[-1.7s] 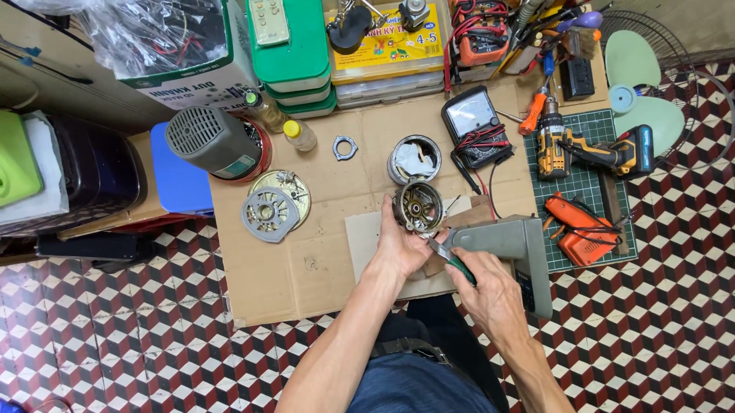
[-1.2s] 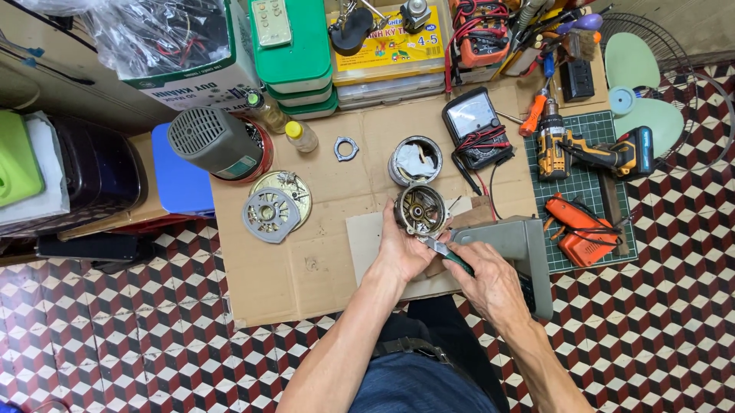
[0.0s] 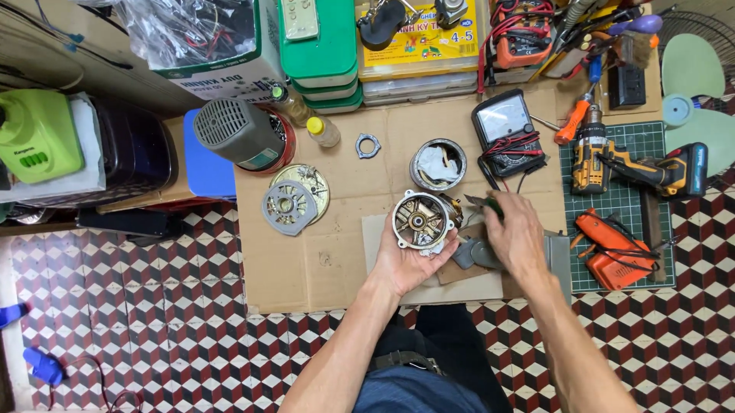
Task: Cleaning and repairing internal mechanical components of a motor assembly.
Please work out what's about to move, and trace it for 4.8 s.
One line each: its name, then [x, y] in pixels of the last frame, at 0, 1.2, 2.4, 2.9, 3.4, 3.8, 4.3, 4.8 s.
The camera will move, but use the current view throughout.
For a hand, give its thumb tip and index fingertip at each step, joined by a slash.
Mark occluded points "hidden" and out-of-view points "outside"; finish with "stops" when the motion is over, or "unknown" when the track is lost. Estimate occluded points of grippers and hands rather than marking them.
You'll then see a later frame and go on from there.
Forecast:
round metal motor end housing: [420, 221] [454, 247] [443, 249] [436, 245] [427, 235] [445, 248] [458, 253] [471, 245]
green-handled utility knife: [487, 204] [505, 196] stops
crumpled white tissue: hidden [480, 261] [470, 252] [452, 267] [489, 260] [481, 257] [469, 260] [467, 280]
left hand: [395, 205]/[439, 211] [425, 232]/[458, 237] [420, 234]/[446, 234] [413, 237]/[447, 227] [412, 232]/[446, 222] [416, 231]/[450, 234] [429, 233]/[451, 237] [433, 223]/[452, 227]
right hand: [486, 214]/[492, 196] [471, 267]/[476, 266] [478, 252]/[481, 248] [462, 267]/[464, 266] [499, 260]/[505, 254] [491, 255]/[492, 247] [476, 251]/[480, 252] [469, 280]/[472, 274]

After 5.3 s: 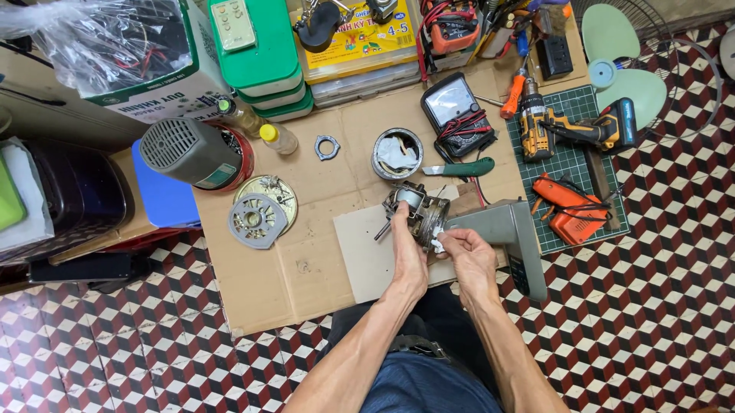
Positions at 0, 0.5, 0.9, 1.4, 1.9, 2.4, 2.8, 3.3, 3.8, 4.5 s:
crumpled white tissue: [438, 240] [438, 240] [445, 232] [432, 247] [433, 248] [425, 249] [442, 243] [419, 247] [419, 248] [430, 234]
left hand: [398, 206]/[416, 205] [429, 208]/[416, 202] [429, 208]/[417, 202] [429, 213]/[422, 202] [421, 218]/[418, 207] [414, 214]/[423, 215] [398, 210]/[414, 207] [403, 212]/[417, 212] [409, 209]/[424, 210] [415, 212]/[420, 208]
right hand: [441, 236]/[442, 234] [440, 230]/[442, 231] [452, 217]/[464, 211] [439, 242]/[442, 243] [434, 241]/[438, 243] [430, 249]/[424, 256] [451, 247]/[451, 232] [439, 255]/[428, 241] [439, 254]/[430, 242] [440, 233]/[433, 231]

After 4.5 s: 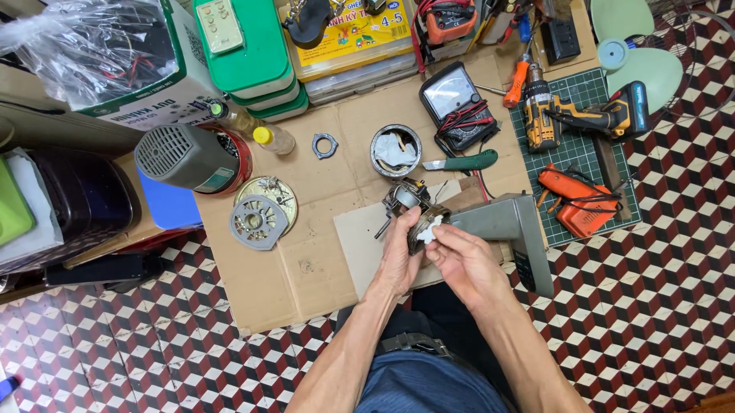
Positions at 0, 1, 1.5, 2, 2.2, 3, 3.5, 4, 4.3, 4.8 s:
round metal motor end housing: [427, 227] [443, 221] [441, 225] [432, 221] [436, 224] [445, 223] [435, 224] [421, 227] [424, 228] [426, 231]
crumpled white tissue: [430, 232] [457, 198] [447, 218] [439, 219] [447, 208] [466, 204] [451, 220] [433, 226] [432, 227] [435, 213]
left hand: [413, 209]/[419, 204] [430, 192]/[410, 193] [438, 192]/[413, 194] [427, 195]/[408, 194] [431, 194]/[409, 192] [436, 196]/[410, 188] [433, 193]/[410, 183] [408, 182]/[425, 190] [407, 187]/[421, 194] [406, 189]/[418, 197]
right hand: [440, 230]/[432, 228] [469, 201]/[465, 193] [450, 228]/[454, 228] [438, 226]/[447, 225] [447, 211]/[454, 213] [467, 210]/[469, 215] [456, 224]/[462, 225] [434, 232]/[439, 204] [431, 229]/[433, 216] [440, 214]/[439, 218]

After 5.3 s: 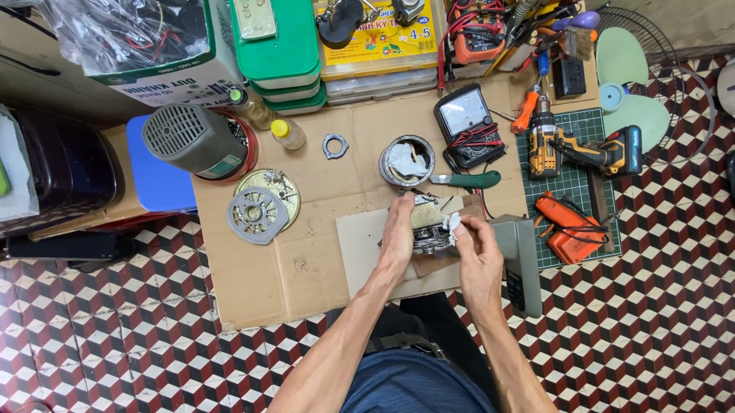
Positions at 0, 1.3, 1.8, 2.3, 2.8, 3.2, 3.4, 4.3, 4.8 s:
round metal motor end housing: [431, 239] [399, 204] [429, 198] [418, 196] [410, 207] [417, 209] [418, 216] [446, 236] [438, 242]
crumpled white tissue: [452, 225] [405, 247] [377, 247] [382, 267] [475, 224] [471, 210] [474, 187] [460, 203] [490, 220]
left hand: [407, 195]/[420, 201] [384, 174]/[406, 186] [417, 165]/[434, 185] [401, 187]/[423, 193] [392, 200]/[415, 203] [400, 203]/[426, 201] [401, 211]/[428, 206] [424, 216]/[438, 212] [421, 223]/[430, 222]
right hand: [461, 227]/[456, 221] [405, 264]/[408, 255] [385, 264]/[381, 242] [386, 281]/[383, 271] [479, 237]/[480, 221] [477, 223]/[476, 204] [485, 203]/[482, 189] [474, 209]/[467, 198] [498, 233]/[493, 222]

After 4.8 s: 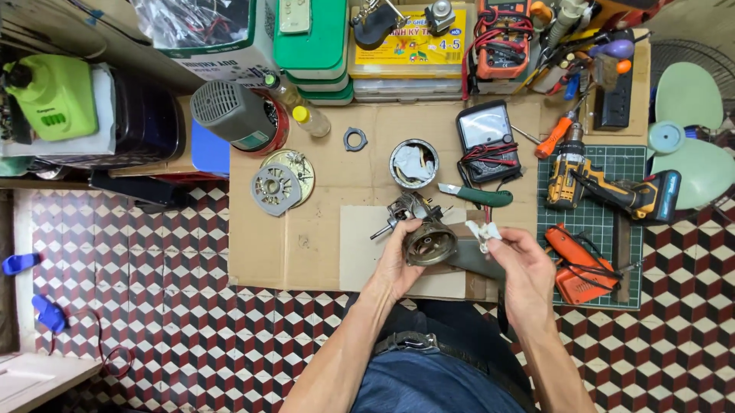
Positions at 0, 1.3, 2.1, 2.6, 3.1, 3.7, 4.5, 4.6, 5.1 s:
round metal motor end housing: [430, 243] [438, 260] [410, 235] [418, 246] [424, 243] stops
crumpled white tissue: [483, 232] [448, 264] [475, 233] [462, 235] hidden hidden [445, 230] [434, 233] [418, 238]
left hand: [416, 221]/[427, 223] [424, 246]/[419, 218] [383, 231]/[426, 220] [388, 230]/[422, 223] [397, 225]/[418, 225] [397, 222]/[408, 216] [394, 221]/[426, 214] [395, 221]/[426, 216] [395, 219]/[411, 216]
right hand: [488, 246]/[487, 235] [458, 264]/[454, 264] [492, 231]/[477, 226] [478, 242]/[465, 231] [417, 267]/[412, 255] [424, 261]/[420, 255] [455, 242]/[454, 229] [445, 246]/[441, 231] [431, 250]/[425, 233]

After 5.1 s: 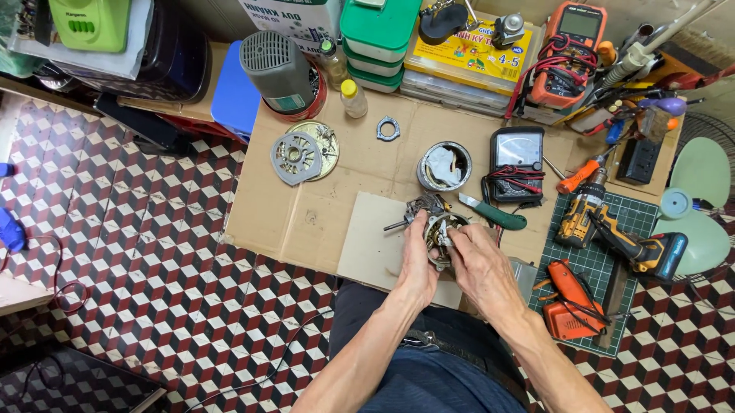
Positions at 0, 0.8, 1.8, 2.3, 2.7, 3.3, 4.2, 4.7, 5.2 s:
round metal motor end housing: [441, 239] [447, 230] [444, 232] [446, 235] [438, 240] [432, 235] [439, 234] [436, 229] [439, 223]
crumpled white tissue: [443, 234] [444, 237] [437, 245] [450, 233] [472, 241] [487, 243] [451, 224] [439, 217] hidden
left hand: [419, 213]/[433, 216] [419, 218]/[410, 211] [428, 213]/[425, 216] [421, 222]/[408, 216] [408, 224]/[422, 221] [406, 220]/[442, 214] [414, 205]/[425, 210] [418, 196]/[426, 205] [426, 192]/[427, 201]
right hand: [452, 249]/[451, 231] [445, 244]/[440, 244] [444, 254]/[445, 247] [448, 239]/[447, 243] [469, 248]/[470, 249] [492, 250]/[492, 242] [452, 234]/[458, 216] [441, 229]/[443, 215] [442, 220]/[447, 218]

